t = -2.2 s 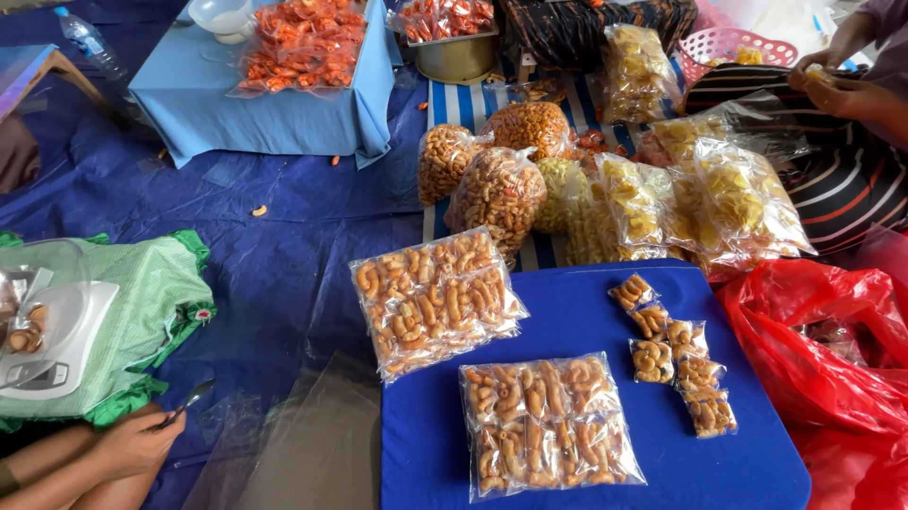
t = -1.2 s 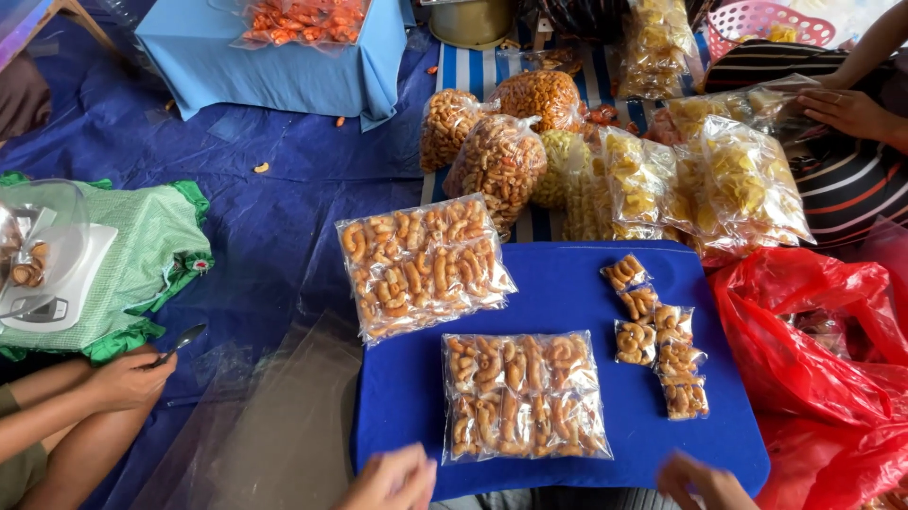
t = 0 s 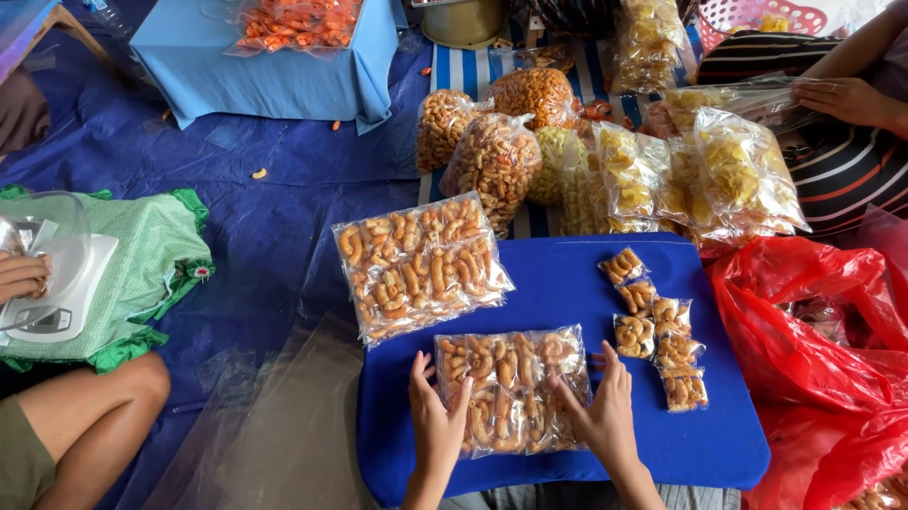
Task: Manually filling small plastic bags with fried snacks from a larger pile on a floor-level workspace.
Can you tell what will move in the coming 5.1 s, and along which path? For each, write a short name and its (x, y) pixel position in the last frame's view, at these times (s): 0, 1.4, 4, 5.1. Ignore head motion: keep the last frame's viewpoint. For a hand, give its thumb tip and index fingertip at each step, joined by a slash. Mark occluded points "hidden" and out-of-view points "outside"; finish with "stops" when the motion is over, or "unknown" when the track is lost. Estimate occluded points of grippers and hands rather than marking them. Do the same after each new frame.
large clear pack of fried snack packets: (512, 391) (420, 238) stops
large clear plastic bag: hidden hidden (267, 422) (630, 431)
large clear plastic bag: hidden hidden (254, 441) (451, 413)
left hand: (469, 381)/(420, 353) (392, 231)/(352, 227) (337, 443)/(333, 441) (412, 410)/(389, 366)
right hand: (552, 383)/(604, 343) (588, 406)/(609, 373) (567, 484)/(546, 456) (704, 401)/(747, 369)

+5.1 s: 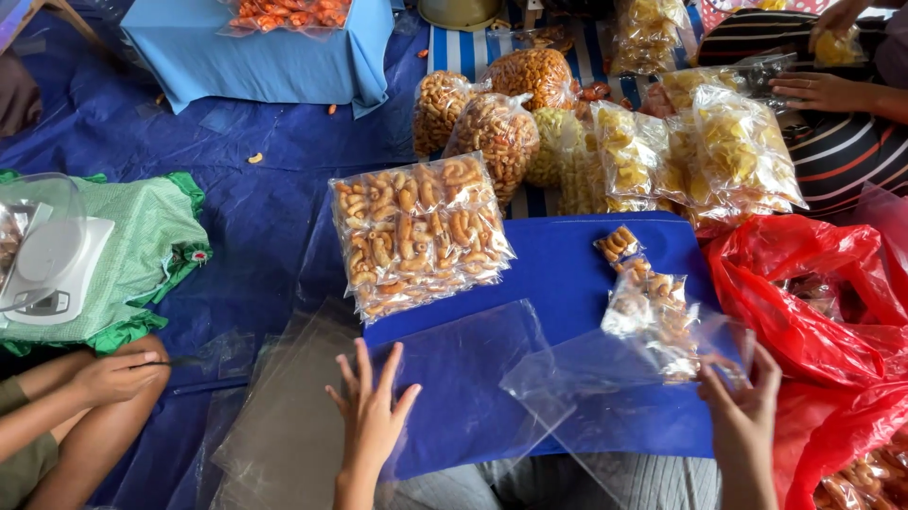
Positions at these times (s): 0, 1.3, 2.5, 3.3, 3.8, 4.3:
large clear plastic bag: (631, 404) (517, 373) (542, 390) (539, 376) stops
large clear plastic bag: (457, 388) (293, 412) stops
right hand: (703, 373)/(745, 342) (561, 465)/(577, 390) (536, 418)/(543, 356) (528, 393)/(534, 334) (526, 432)/(539, 355) (597, 355)/(622, 321)

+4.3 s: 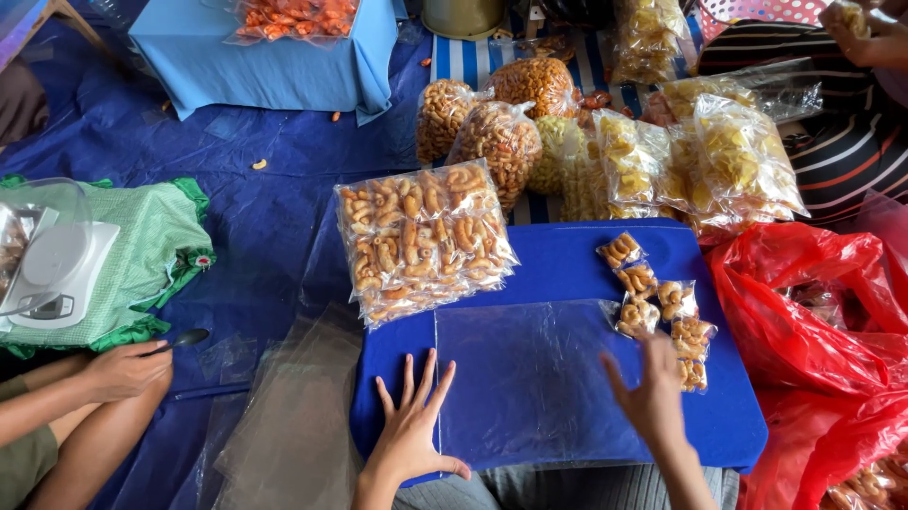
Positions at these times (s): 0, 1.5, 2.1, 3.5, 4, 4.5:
large clear plastic bag: (539, 384) (520, 395) (517, 399) (563, 395) (563, 391) (569, 402)
small fried snack packet: (691, 373) (700, 378) (699, 366) hidden (532, 352) (527, 353)
small fried snack packet: (692, 337) (689, 348) (696, 358) hidden (573, 391) (577, 396)
left hand: (478, 474)/(452, 363) (534, 393)/(529, 398) (586, 389)/(587, 348) (584, 409)/(591, 373) (528, 370)/(493, 318) (540, 398)/(510, 341)
right hand: (600, 361)/(626, 327) (674, 370)/(709, 355) (673, 361)/(718, 344) (560, 397)/(562, 374) (549, 389)/(556, 374) (555, 400)/(555, 376)

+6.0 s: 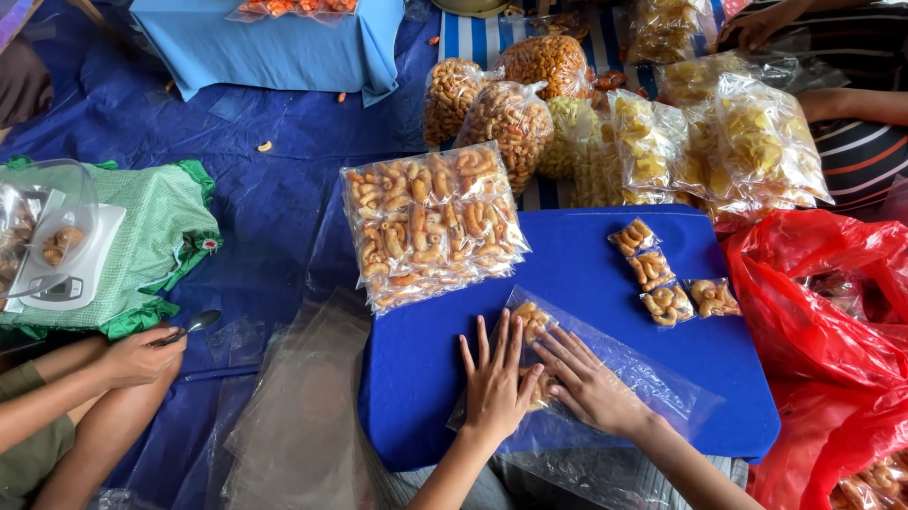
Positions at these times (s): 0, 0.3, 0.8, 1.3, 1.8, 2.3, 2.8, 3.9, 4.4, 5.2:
small fried snack packet: (541, 385) (539, 386) (539, 385) (541, 371) (529, 356) (527, 351) (516, 339) (509, 337) stops
right hand: (547, 389)/(532, 344) (540, 377)/(534, 330) (540, 377)/(529, 329) (538, 392)/(544, 357) (531, 363)/(530, 347) (532, 363)/(539, 358) (527, 350)/(539, 340) (534, 359)/(526, 333) (535, 355)/(530, 342) (553, 361)/(520, 341)

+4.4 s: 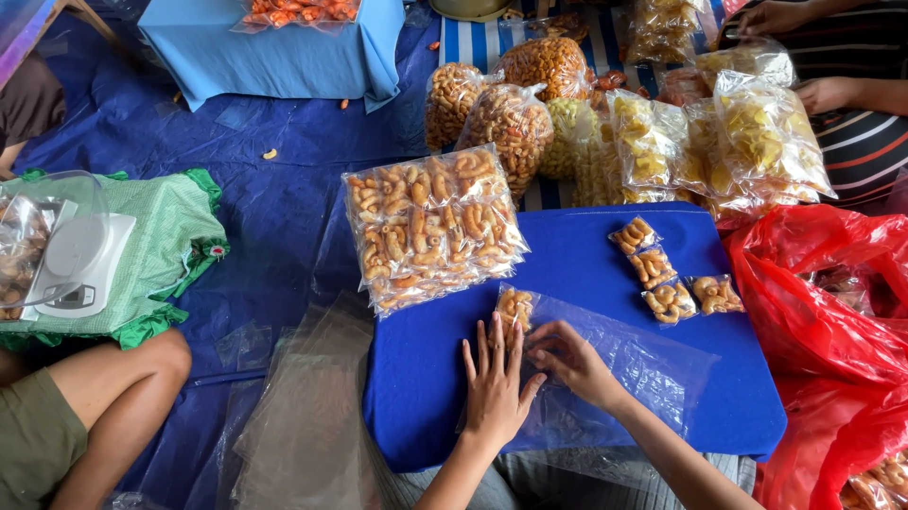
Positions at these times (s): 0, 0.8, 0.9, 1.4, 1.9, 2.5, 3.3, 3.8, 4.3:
large clear plastic bag: (582, 388) (585, 387) (584, 389) (594, 378) (612, 364) (616, 366) (616, 359) stops
small fried snack packet: (511, 337) (509, 338) (561, 296) stops
small fried snack packet: (717, 293) (717, 293) (717, 293) (717, 293) (788, 318) (624, 358) (550, 340) (540, 330) (536, 329)
left hand: (547, 373)/(519, 323) (545, 381)/(507, 328) (546, 381)/(506, 329) (561, 378)/(513, 325) (579, 363)/(533, 307) (578, 363)/(542, 302) (576, 365)/(532, 311) stops
right hand: (538, 356)/(533, 343) (556, 362)/(523, 342) (580, 367)/(552, 336) (749, 311)/(760, 295) (773, 314)/(788, 314) (632, 371)/(621, 356) (560, 349)/(549, 337) (543, 335)/(545, 332) (552, 345)/(539, 332)

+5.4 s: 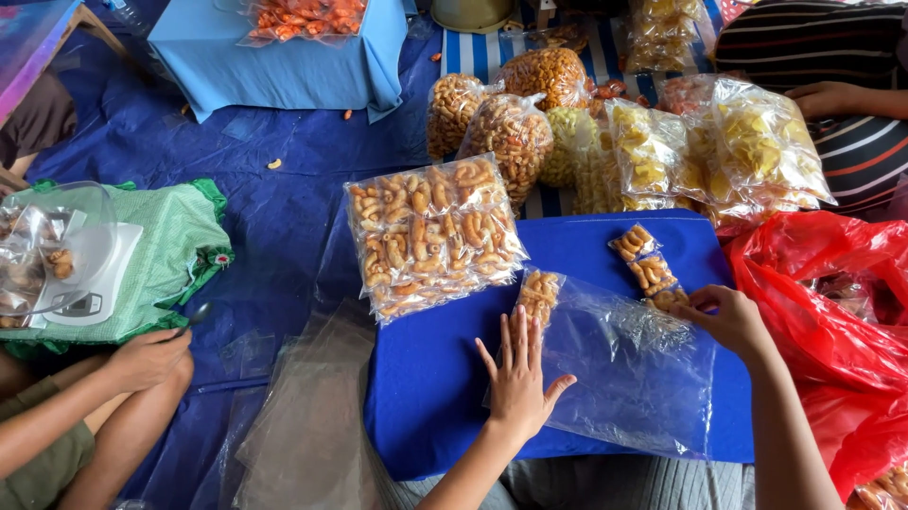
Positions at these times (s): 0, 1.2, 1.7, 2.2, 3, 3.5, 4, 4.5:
large clear plastic bag: (613, 364) (637, 366) (635, 363) (631, 357) (630, 356) (630, 356) (619, 354) (620, 352)
small fried snack packet: (670, 303) (580, 353) (559, 342) (544, 330) (542, 329) (542, 328) (533, 327) (533, 327)
left hand: (577, 374)/(534, 317) (588, 369)/(565, 297) (579, 371)/(541, 313) (579, 372)/(546, 314) (578, 379)/(542, 316) stops
right hand: (674, 310)/(689, 305) (589, 357)/(595, 346) (559, 348)/(564, 341) (555, 339)/(561, 331) (554, 342)/(561, 330) (552, 335)/(557, 332) (673, 355)/(652, 334) (670, 279)/(688, 271)

